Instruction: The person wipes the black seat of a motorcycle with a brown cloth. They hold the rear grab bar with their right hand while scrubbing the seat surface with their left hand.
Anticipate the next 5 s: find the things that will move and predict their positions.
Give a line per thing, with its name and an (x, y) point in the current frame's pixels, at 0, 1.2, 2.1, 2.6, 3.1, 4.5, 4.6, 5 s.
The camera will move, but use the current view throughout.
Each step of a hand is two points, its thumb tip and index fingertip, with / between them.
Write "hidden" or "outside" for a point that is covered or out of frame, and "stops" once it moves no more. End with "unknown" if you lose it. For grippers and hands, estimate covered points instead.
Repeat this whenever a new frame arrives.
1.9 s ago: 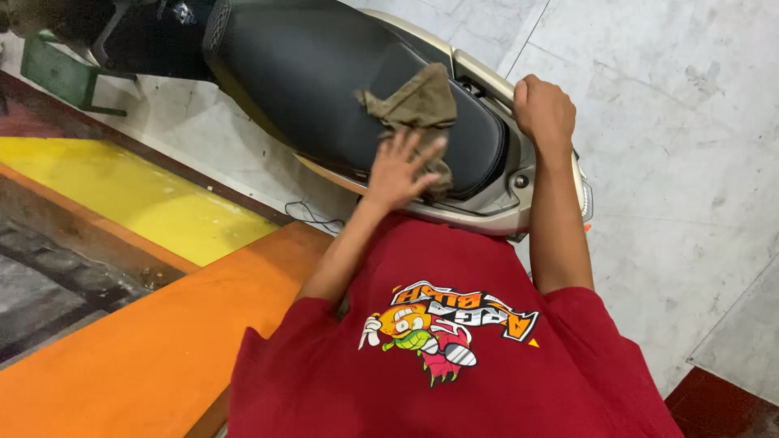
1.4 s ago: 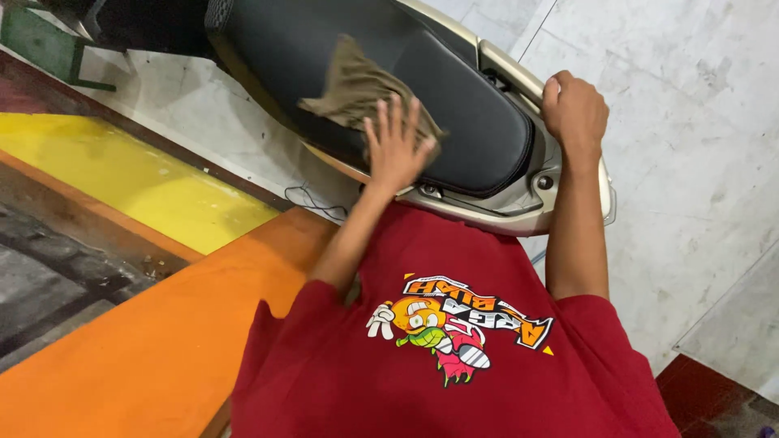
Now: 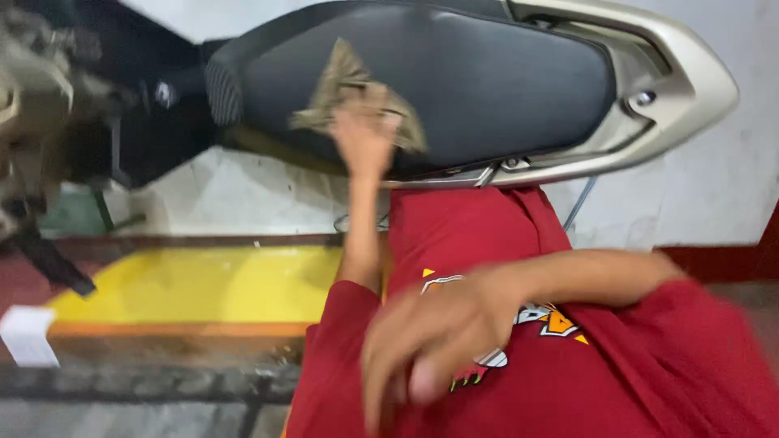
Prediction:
brown cloth: (353, 100) (381, 70) (327, 50) (397, 66) (422, 75) (322, 66) (294, 55) (369, 78)
left hand: (399, 120)/(370, 88) (456, 122)/(436, 82) (355, 57)/(334, 34) (444, 99)/(417, 66) (492, 121)/(469, 79) (361, 68)/(324, 50) (346, 59)/(308, 45) (412, 133)/(389, 100)
right hand: (424, 399)/(383, 421) (539, 375)/(519, 380) outside (603, 39)/(610, 29) (547, 55)/(553, 18) (547, 62)/(547, 26) (549, 62)/(551, 29) (540, 59)/(544, 21)

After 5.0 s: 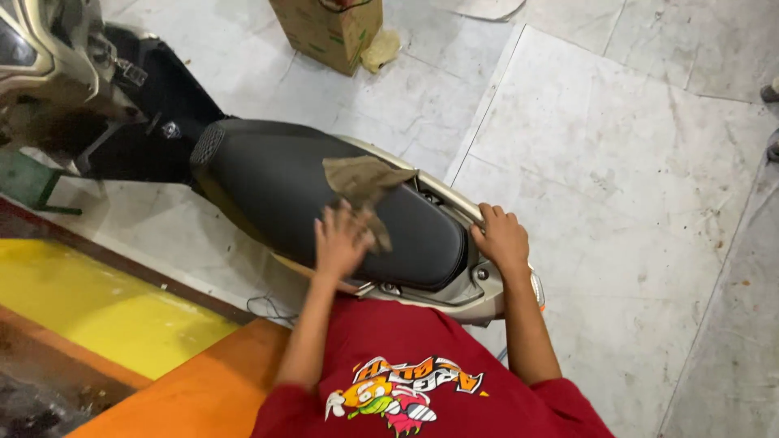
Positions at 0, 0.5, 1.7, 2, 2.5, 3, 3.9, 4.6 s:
brown cloth: (362, 189) (341, 212) (248, 161) (256, 143) (313, 176) (345, 188) (356, 179) (345, 169)
left hand: (373, 239)/(368, 210) (386, 260)/(376, 229) (317, 202)/(297, 177) (282, 165)/(271, 142) (343, 246)/(341, 217) (372, 224)/(364, 190) (363, 193)/(358, 165) (365, 183)/(363, 163)
right hand: (473, 230)/(481, 210) (475, 232)/(482, 213) (495, 227)/(508, 216) (502, 238)/(515, 233) (501, 235)/(511, 230) (492, 230)/(504, 224) (495, 237)/(507, 229) (499, 239)/(512, 232)

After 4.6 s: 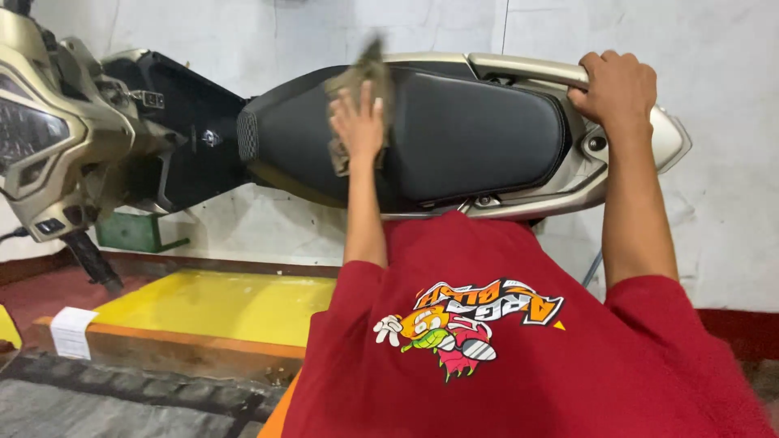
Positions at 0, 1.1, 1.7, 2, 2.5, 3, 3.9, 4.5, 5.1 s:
brown cloth: (362, 97) (420, 109) (424, 110) (372, 122) (317, 108) (340, 103) (422, 111) (378, 114) (386, 117)
left hand: (389, 102)/(376, 80) (439, 128)/(427, 96) (445, 133)/(436, 99) (419, 130)/(402, 101) (359, 111)/(342, 89) (364, 118)/(341, 94) (466, 164)/(463, 124) (423, 142)/(418, 111) (433, 147)/(426, 115)

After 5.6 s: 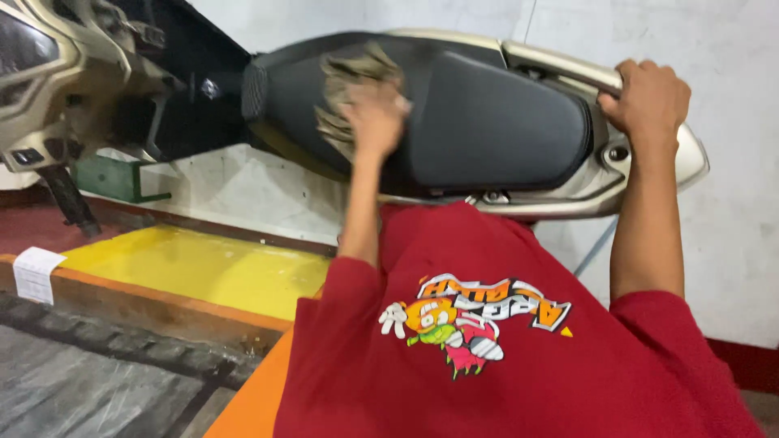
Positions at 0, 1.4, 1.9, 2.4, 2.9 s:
brown cloth: (355, 92) (423, 113) (393, 107) (343, 101) (322, 84)
left hand: (405, 104)/(391, 81) (467, 162)/(454, 110) (448, 142)/(436, 103) (403, 102)/(378, 82) (357, 98)/(338, 80)

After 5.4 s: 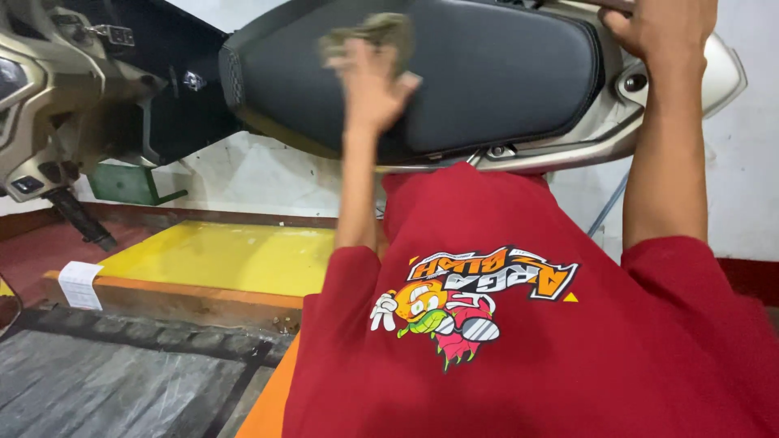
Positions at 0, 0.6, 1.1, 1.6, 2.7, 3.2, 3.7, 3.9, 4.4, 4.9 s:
brown cloth: (375, 43) (380, 49) (388, 73) (367, 70) (373, 47) (505, 96) (524, 55) (433, 42) (456, 94) (399, 92)
left hand: (411, 81)/(389, 49) (415, 97)/(394, 51) (366, 65)/(341, 38) (367, 70)/(334, 47) (371, 62)/(355, 26) (475, 99)/(484, 51) (514, 72)/(504, 37) (430, 62)/(415, 26) (427, 121)/(433, 75) (400, 111)/(393, 94)

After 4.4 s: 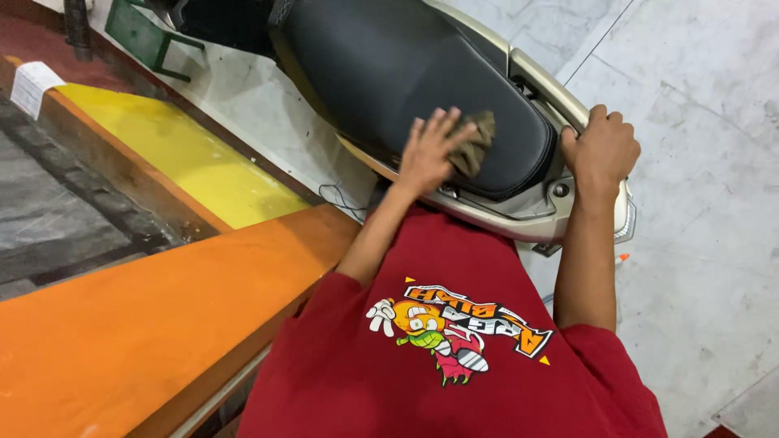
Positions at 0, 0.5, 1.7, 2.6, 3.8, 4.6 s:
brown cloth: (471, 141) (432, 107) hidden (380, 88) (348, 78) (392, 9)
left hand: (436, 147)/(464, 114) (423, 122)/(426, 105) (402, 120)/(429, 108) (362, 79)/(370, 29) (307, 66)/(309, 53) outside
right hand: (570, 129)/(595, 121) (579, 155)/(603, 145) (566, 170)/(592, 168) (405, 90)/(412, 74) (385, 100)/(387, 86) (468, 77)/(470, 65)

